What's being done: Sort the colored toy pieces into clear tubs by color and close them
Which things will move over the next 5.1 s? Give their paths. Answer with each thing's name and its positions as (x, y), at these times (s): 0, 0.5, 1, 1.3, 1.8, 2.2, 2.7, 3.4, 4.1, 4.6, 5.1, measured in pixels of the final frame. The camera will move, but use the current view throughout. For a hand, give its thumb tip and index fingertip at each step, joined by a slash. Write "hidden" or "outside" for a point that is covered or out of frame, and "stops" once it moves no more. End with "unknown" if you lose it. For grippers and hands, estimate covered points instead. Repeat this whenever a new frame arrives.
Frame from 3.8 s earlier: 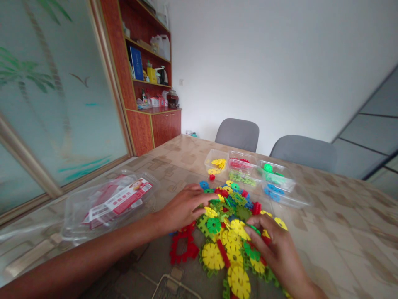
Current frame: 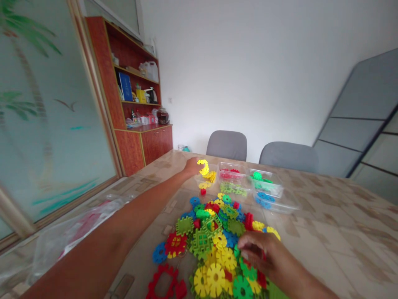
bunch of small yellow flower discs: (203, 168) (201, 177) stops
large yellow flower disc: (203, 281) (203, 281) (203, 281) (203, 281) (203, 281) (204, 293) (206, 289) (203, 291) (197, 290) (198, 290) (200, 297)
yellow flower disc: hidden hidden hidden hidden hidden (231, 241) (238, 261) (244, 245) (239, 262) (239, 260) (237, 257)
left hand: (212, 161)/(211, 159) (204, 184)/(206, 185) outside/(223, 271) outside/(213, 281) (203, 252)/(203, 258) (209, 291)/(217, 287) outside/(215, 272) outside/(212, 282) outside/(200, 281) outside/(208, 279) outside/(200, 287)
right hand: (243, 253)/(244, 260) (243, 254)/(240, 259) (232, 268)/(220, 256) (235, 263)/(227, 264) (225, 248)/(217, 238) (231, 234)/(236, 249) (242, 274)/(230, 261) (243, 249)/(241, 251) (242, 271)/(231, 262) (238, 264)/(233, 264) (235, 259)/(233, 263)

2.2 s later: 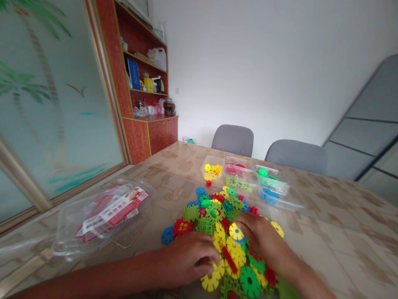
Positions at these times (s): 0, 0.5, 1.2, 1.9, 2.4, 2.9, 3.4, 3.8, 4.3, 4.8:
large yellow flower disc: (212, 274) (213, 271) (209, 272) (204, 271) (204, 271) (206, 277) (213, 245) (214, 249) (219, 244) (213, 172)
yellow flower disc: (236, 231) (241, 250) (249, 236) (243, 251) (243, 249) (241, 246) (230, 233) (226, 236) (221, 240) (214, 172)
left hand: (214, 273)/(222, 270) outside/(220, 257) (209, 288)/(217, 265) (196, 288)/(206, 263) (199, 286)/(213, 263) (197, 288)/(206, 269) (218, 245)/(214, 241) (221, 252)/(218, 243) (220, 246)/(213, 242) (217, 172)/(213, 176)
right hand: (237, 225)/(240, 239) (245, 262)/(234, 249) (248, 240)/(246, 241) (246, 259)/(235, 250) (242, 253)/(238, 252) (240, 248)/(237, 251) (230, 230)/(226, 230) (224, 230)/(224, 233) (232, 219)/(230, 232) (238, 213)/(235, 224)

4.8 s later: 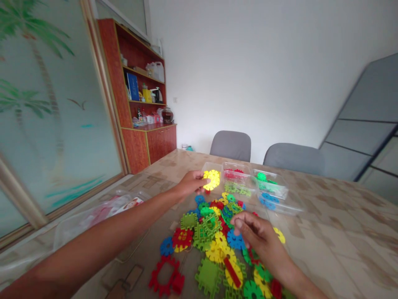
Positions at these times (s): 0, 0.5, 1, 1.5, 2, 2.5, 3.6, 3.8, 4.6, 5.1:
left hand: (214, 179)/(211, 182) (218, 171)/(218, 169) (207, 226)/(215, 212) (209, 224)/(217, 212) (208, 215)/(214, 210) (200, 219)/(206, 203) (205, 219)/(211, 211) (206, 220)/(212, 217) (209, 221)/(214, 222) (208, 221)/(214, 221)
right hand: (235, 220)/(234, 231) (248, 214)/(247, 224) (256, 231)/(246, 223) (244, 234)/(236, 230) (239, 232)/(229, 226) (241, 225)/(236, 217) (231, 216)/(224, 217) (237, 210)/(231, 210) (241, 230)/(233, 223) (236, 221)/(231, 224)

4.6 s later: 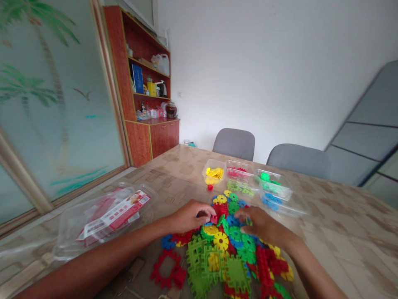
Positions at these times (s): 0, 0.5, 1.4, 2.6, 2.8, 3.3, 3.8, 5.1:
bunch of blue flower discs: (235, 220) (235, 220) (240, 220) (234, 218) (235, 217) (241, 206) (233, 208) (234, 210)
right hand: (243, 229)/(235, 222) (239, 220)/(233, 223) (241, 220)/(243, 219) (229, 225)/(231, 223) (230, 225)/(232, 221) (230, 212)/(232, 209) (225, 212)/(225, 212) (225, 213)/(227, 212)

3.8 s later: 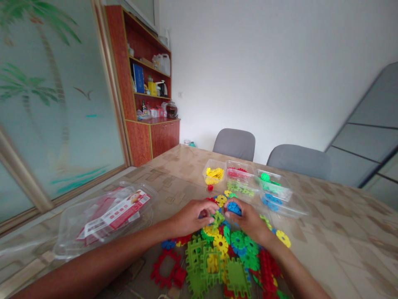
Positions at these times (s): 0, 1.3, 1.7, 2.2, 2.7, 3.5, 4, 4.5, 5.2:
bunch of blue flower discs: (234, 208) (235, 210) (238, 211) (287, 188) (271, 201) stops
bunch of lime green square pieces: hidden hidden hidden hidden hidden (210, 263) (210, 263) (206, 245) (201, 221)
left hand: (214, 220)/(220, 212) (212, 220)/(211, 223) (212, 220)/(211, 223) (212, 221)/(212, 224) (212, 217)/(213, 220) (204, 233)/(213, 224) (199, 287)/(214, 253) (195, 252)/(211, 243) (205, 208)/(216, 213)
right hand: (226, 212)/(226, 212) (226, 213)/(227, 213) (230, 211)/(233, 212) (277, 181)/(279, 187) (286, 195)/(284, 195) (245, 227)/(237, 221) outside/(227, 265) (244, 257)/(236, 258) (243, 210)/(239, 207)

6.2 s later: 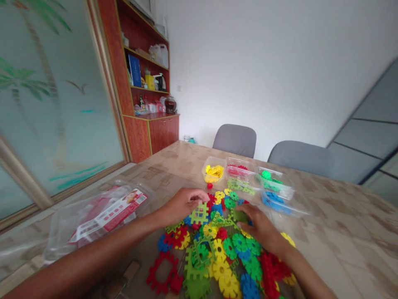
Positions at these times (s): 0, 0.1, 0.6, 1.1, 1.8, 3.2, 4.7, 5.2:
bunch of lime green square pieces: (200, 213) (201, 213) (216, 226) (237, 217) (235, 219) (239, 214) (247, 171) (237, 180)
left hand: (202, 201)/(208, 203) (204, 202)/(209, 203) (216, 217)/(222, 206) (184, 227)/(195, 205) (184, 226)/(200, 206) (230, 207)/(240, 198) (216, 217)/(227, 219) (216, 217)/(227, 221)
right hand: (240, 223)/(235, 211) (240, 220)/(236, 210) (223, 223)/(227, 220) (244, 211)/(243, 207) (238, 222)/(242, 217) (242, 211)/(237, 205) (246, 166)/(246, 164) (235, 171)/(234, 168)

